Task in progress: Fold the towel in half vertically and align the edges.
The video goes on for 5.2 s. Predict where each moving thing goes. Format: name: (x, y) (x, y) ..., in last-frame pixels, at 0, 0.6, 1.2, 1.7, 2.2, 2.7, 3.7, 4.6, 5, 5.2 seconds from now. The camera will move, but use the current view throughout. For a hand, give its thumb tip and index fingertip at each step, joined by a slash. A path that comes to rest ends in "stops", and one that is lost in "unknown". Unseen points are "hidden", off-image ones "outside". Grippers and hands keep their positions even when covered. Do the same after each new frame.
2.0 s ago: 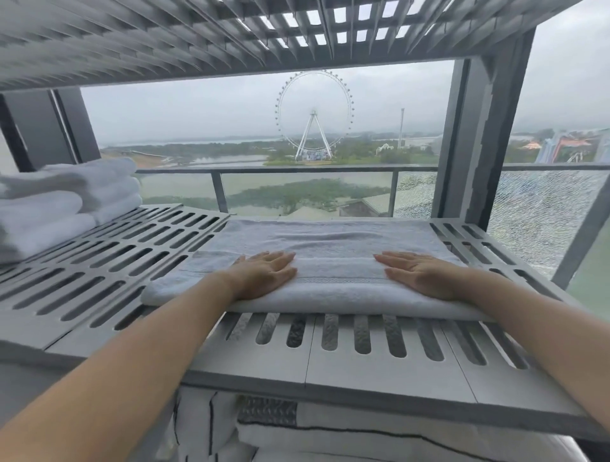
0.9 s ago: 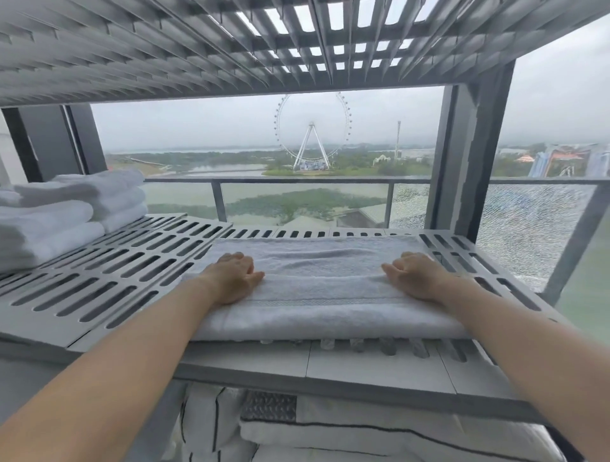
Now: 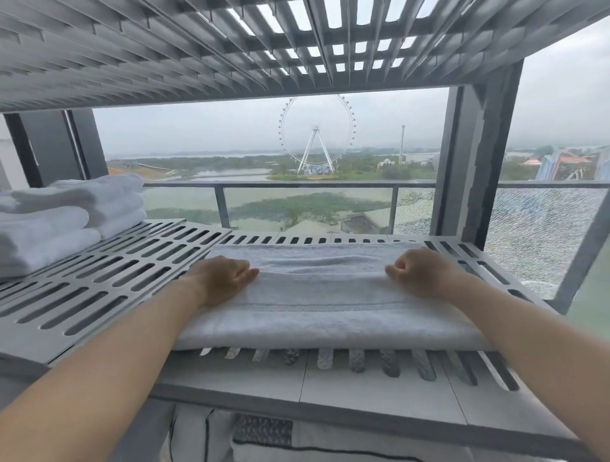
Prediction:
white towel: (322, 291) (320, 285) (314, 276) (313, 281) (310, 284) (304, 287) (301, 286) (320, 284) (314, 289) (311, 291)
left hand: (256, 268)/(238, 283) (263, 273)/(246, 277) (303, 309)/(307, 297) (264, 325)/(296, 311) (288, 326)/(296, 324) (191, 328)/(226, 309) (371, 325)/(379, 318) (305, 282)/(312, 275) (269, 271)/(256, 282) (261, 271)/(239, 276)
right hand: (388, 267)/(413, 277) (384, 264)/(408, 281) (324, 319)/(319, 308) (355, 320)/(340, 318) (322, 320)/(323, 321) (339, 323)/(320, 318) (423, 336)/(400, 313) (350, 290)/(343, 278) (346, 269)/(344, 272) (346, 272)/(343, 271)

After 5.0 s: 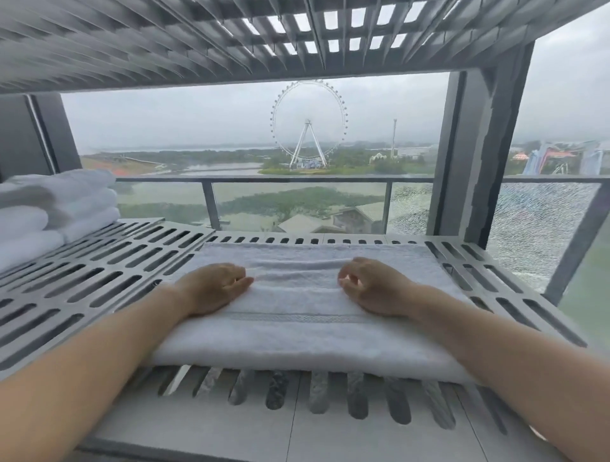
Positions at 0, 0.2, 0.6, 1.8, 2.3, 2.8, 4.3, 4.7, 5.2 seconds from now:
white towel: (305, 300) (301, 302) (301, 308) (299, 312) (293, 317) (289, 337) (304, 273) (308, 276) (315, 280)
left hand: (253, 280)/(238, 293) (244, 280)/(219, 286) (275, 242)/(268, 241) (207, 248)/(220, 248) (149, 310)/(173, 300) (163, 356)/(162, 341) (366, 291)/(362, 282) (398, 286)/(397, 277) (412, 315)/(405, 295)
right hand: (340, 278)/(338, 280) (340, 281)/(337, 279) (334, 251)/(328, 237) (361, 258)/(357, 248) (403, 312)/(390, 305) (400, 359)/(395, 333) (411, 294)/(402, 283) (422, 293)/(418, 282) (435, 312)/(434, 300)

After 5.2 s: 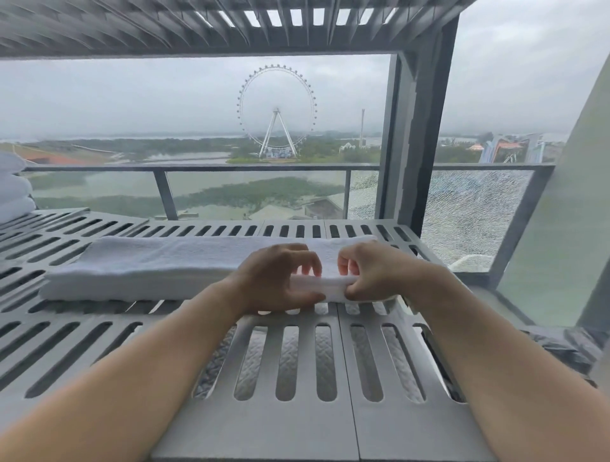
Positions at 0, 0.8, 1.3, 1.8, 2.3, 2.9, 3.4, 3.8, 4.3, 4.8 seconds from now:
white towel: (229, 266) (221, 262) (230, 260) (225, 259) (199, 255) (240, 258) (241, 260) (250, 260) (233, 268) (235, 263)
left hand: (323, 296)/(320, 276) (318, 277)/(316, 269) (203, 270)/(205, 271) (94, 285)/(101, 277) (88, 293)/(97, 284) (157, 255)/(171, 241) (155, 258)/(165, 242) (195, 251)/(209, 235) (223, 298)/(242, 264) (246, 283)/(242, 270)
right hand: (349, 291)/(347, 279) (351, 271)/(346, 264) (247, 269)/(242, 261) (169, 284)/(164, 271) (133, 293)/(147, 286) (170, 248)/(177, 244) (163, 243)/(166, 235) (206, 253)/(211, 248) (252, 263)/(257, 247) (278, 275)/(272, 260)

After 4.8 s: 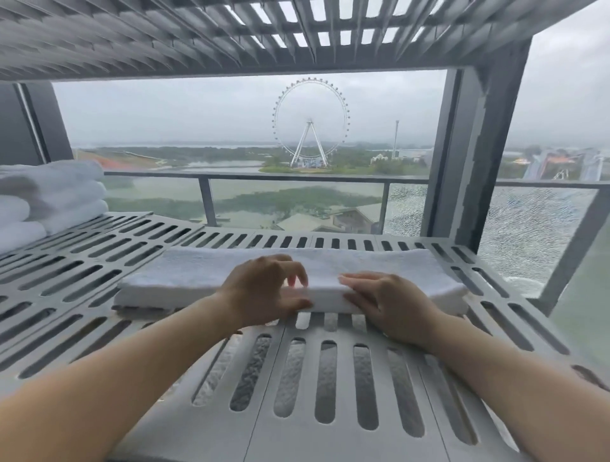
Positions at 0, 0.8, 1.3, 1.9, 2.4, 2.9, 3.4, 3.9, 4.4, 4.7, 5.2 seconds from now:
white towel: (300, 276) (301, 276) (294, 278) (286, 279) (280, 277) (250, 276) (208, 268) (201, 265) (201, 266) (202, 270) (208, 271)
left hand: (311, 297)/(307, 283) (333, 307)/(345, 282) (356, 289)/(358, 269) (355, 288)/(359, 269) (355, 291)/(355, 279) (333, 294)/(341, 277) (222, 188)/(236, 215) (186, 209)/(183, 227) (164, 249)/(157, 234) (152, 261)/(149, 233) (160, 316)/(156, 258)
right hand: (343, 291)/(336, 275) (354, 316)/(349, 275) (377, 282)/(371, 270) (413, 281)/(406, 274) (425, 284)/(443, 281) (421, 271)/(427, 259) (215, 225)/(211, 174) (248, 266)/(249, 227) (257, 263)/(265, 235) (270, 270)/(263, 254) (278, 266)/(274, 237)

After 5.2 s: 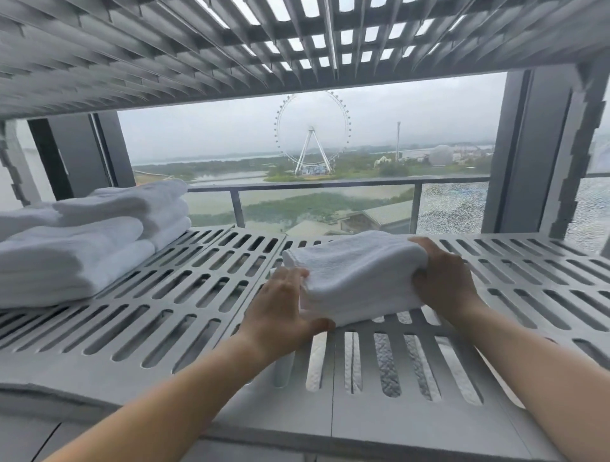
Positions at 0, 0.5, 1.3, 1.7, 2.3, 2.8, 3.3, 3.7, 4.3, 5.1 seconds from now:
white towel: (357, 276) (356, 278) (343, 281) (337, 281) (340, 281) (340, 281) (339, 279) (332, 275) (336, 268) (321, 271)
left hand: (335, 321)/(310, 267) (302, 313)/(322, 279) (299, 308)/(321, 277) (291, 292)/(307, 272) (287, 300)/(313, 272) (290, 303)/(312, 288) (309, 308)/(316, 284) (263, 243)/(268, 237) (267, 268)/(273, 241) (282, 257)/(274, 275)
right hand: (423, 267)/(408, 240) (390, 274)/(404, 252) (380, 283)/(375, 258) (376, 285)/(372, 257) (378, 288)/(374, 263) (398, 289)/(377, 259) (395, 288)/(377, 263) (321, 285)/(301, 260) (279, 279)/(264, 256) (300, 294)/(295, 252)

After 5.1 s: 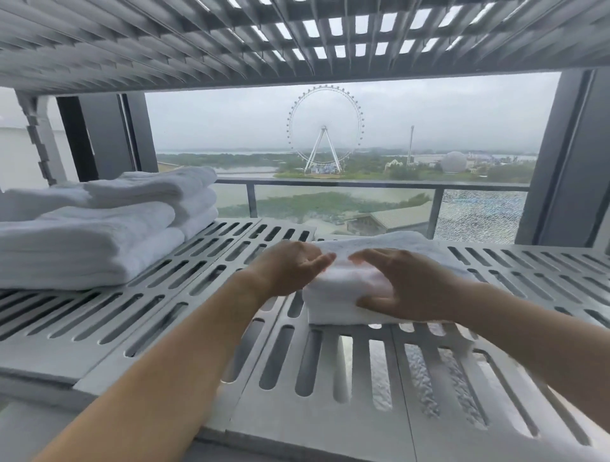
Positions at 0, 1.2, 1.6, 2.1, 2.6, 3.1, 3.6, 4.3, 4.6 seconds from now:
white towel: (376, 274) (413, 279) (423, 283) (422, 282) (416, 283) (416, 281) (422, 278) (432, 280) (434, 281)
left hand: (335, 255)/(320, 274) (452, 294)/(448, 264) (440, 284)/(447, 250) (462, 281)/(443, 257) (462, 283)/(446, 258) (416, 281)/(429, 252) (427, 280)/(441, 253) (400, 281)/(408, 269) (398, 294)/(407, 269)
right hand: (354, 297)/(347, 252) (465, 286)/(465, 262) (478, 295)/(476, 257) (487, 287)/(473, 259) (476, 282)/(470, 257) (485, 286)/(468, 260) (477, 288)/(459, 252) (502, 286)/(476, 266) (485, 289)/(459, 258)

